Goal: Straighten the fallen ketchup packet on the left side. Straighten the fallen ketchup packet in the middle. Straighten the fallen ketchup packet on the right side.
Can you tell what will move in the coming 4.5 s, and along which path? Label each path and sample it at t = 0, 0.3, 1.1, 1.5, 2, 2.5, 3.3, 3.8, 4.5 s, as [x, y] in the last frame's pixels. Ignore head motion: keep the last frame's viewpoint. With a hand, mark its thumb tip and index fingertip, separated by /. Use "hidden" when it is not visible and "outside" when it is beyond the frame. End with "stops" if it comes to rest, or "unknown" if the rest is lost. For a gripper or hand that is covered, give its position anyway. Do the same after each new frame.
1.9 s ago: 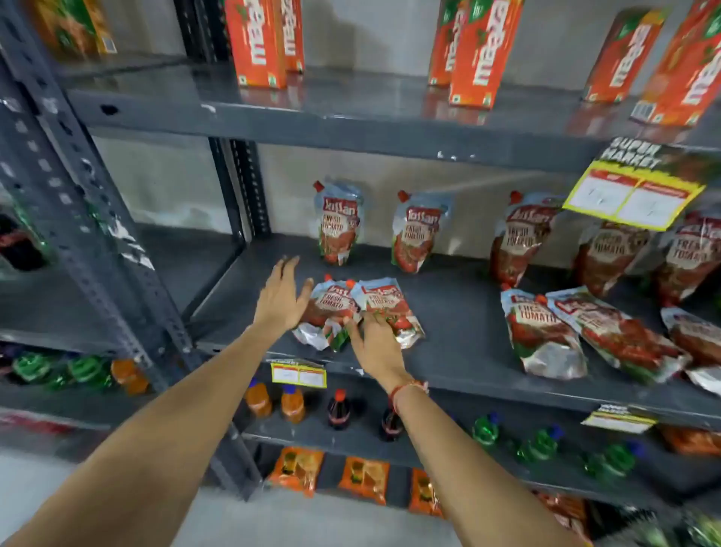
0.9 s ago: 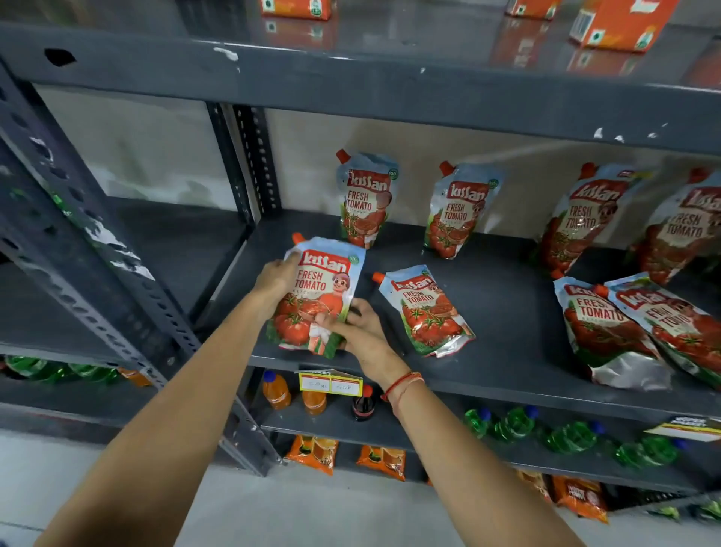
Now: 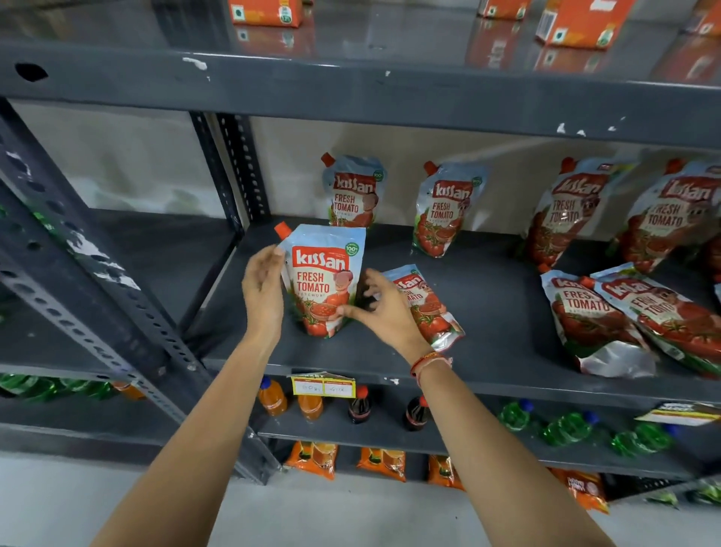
small Kissan ketchup pouch: [424, 307] [412, 308] [428, 276] [432, 295] stops
large Kissan ketchup pouch: [595, 324] [595, 324] [595, 324] [595, 324] [595, 324] [568, 333] [562, 324] [580, 295] [562, 291]
left hand: [282, 254]/[287, 254] [391, 323]/[389, 313] [405, 252]/[401, 252] [416, 261]/[413, 258] [573, 321]/[548, 296] [578, 341]/[545, 334] [560, 255]/[562, 277] [592, 241]/[606, 252] [694, 344]/[683, 330]
right hand: [336, 309]/[357, 278] [427, 292]/[450, 291] [423, 314]/[450, 283] [428, 325]/[453, 288] [641, 322]/[650, 326] [588, 337]/[587, 340] [609, 279]/[606, 289] [649, 254]/[638, 254] [678, 299]/[679, 285]

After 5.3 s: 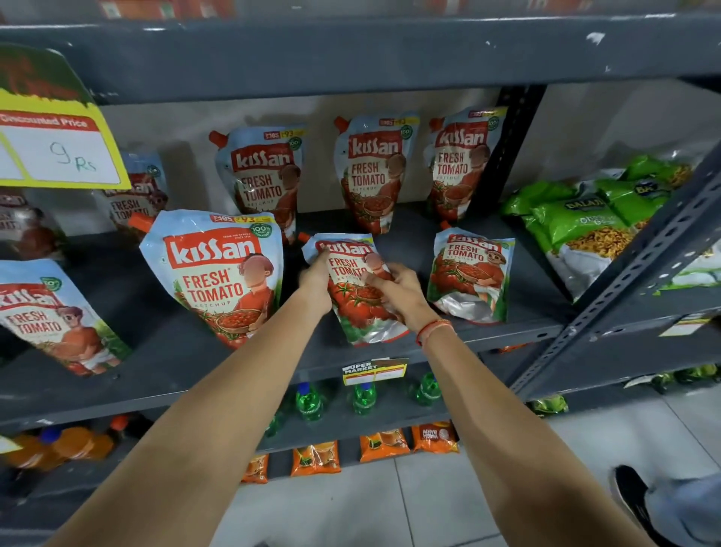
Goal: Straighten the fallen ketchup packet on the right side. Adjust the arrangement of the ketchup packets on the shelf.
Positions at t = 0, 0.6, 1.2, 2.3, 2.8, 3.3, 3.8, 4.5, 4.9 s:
large Kissan ketchup pouch: [357, 286] [378, 247] [373, 241] [373, 241] [373, 241] [373, 241] [373, 241] [373, 241] [373, 251]
large Kissan ketchup pouch: [470, 275] [470, 275] [470, 275] [481, 258] [506, 230] [503, 233] [529, 246] [535, 247] [535, 247]
left hand: [333, 246]/[336, 261] [337, 196]/[348, 208] [412, 267]/[374, 223] [467, 197]/[452, 213] [485, 202]/[500, 206] [497, 296]/[474, 264] [515, 313]/[491, 278] [364, 308]/[341, 292] [371, 301]/[347, 269]
right hand: [361, 276]/[373, 272] [418, 194]/[411, 196] [474, 201]/[463, 212] [515, 214]/[514, 222] [548, 179]/[542, 184] [514, 241]/[505, 238] [539, 265]/[531, 261] [441, 300]/[460, 291] [384, 280]/[389, 271]

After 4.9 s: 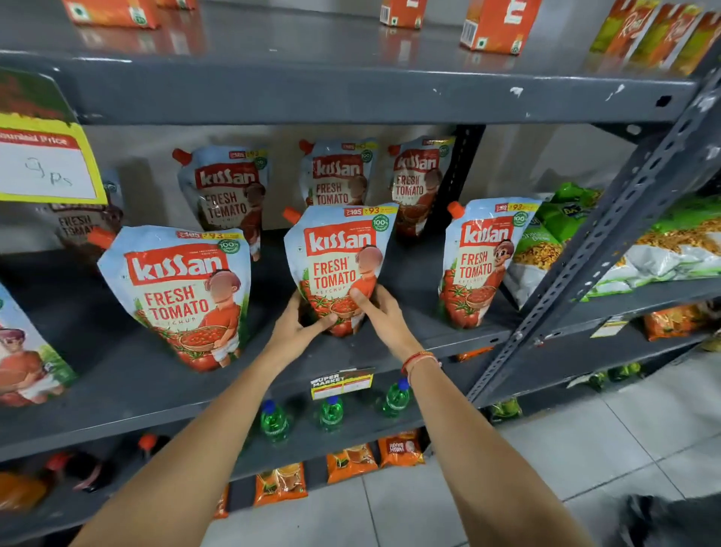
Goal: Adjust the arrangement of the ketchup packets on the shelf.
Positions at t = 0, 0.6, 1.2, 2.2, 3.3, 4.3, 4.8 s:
large Kissan ketchup pouch: [180, 295] [180, 295] [180, 295] [244, 302] stops
large Kissan ketchup pouch: [339, 266] [375, 278] [383, 291] stops
left hand: [337, 315]/[314, 284] [367, 326]/[351, 309] [207, 351]/[209, 351] [237, 369]/[214, 335] outside [18, 416]/[10, 378] outside
right hand: [349, 293]/[354, 286] [384, 303]/[383, 300] [311, 329]/[321, 322] [254, 364]/[280, 330] [49, 391]/[97, 348] [48, 403]/[82, 364] outside

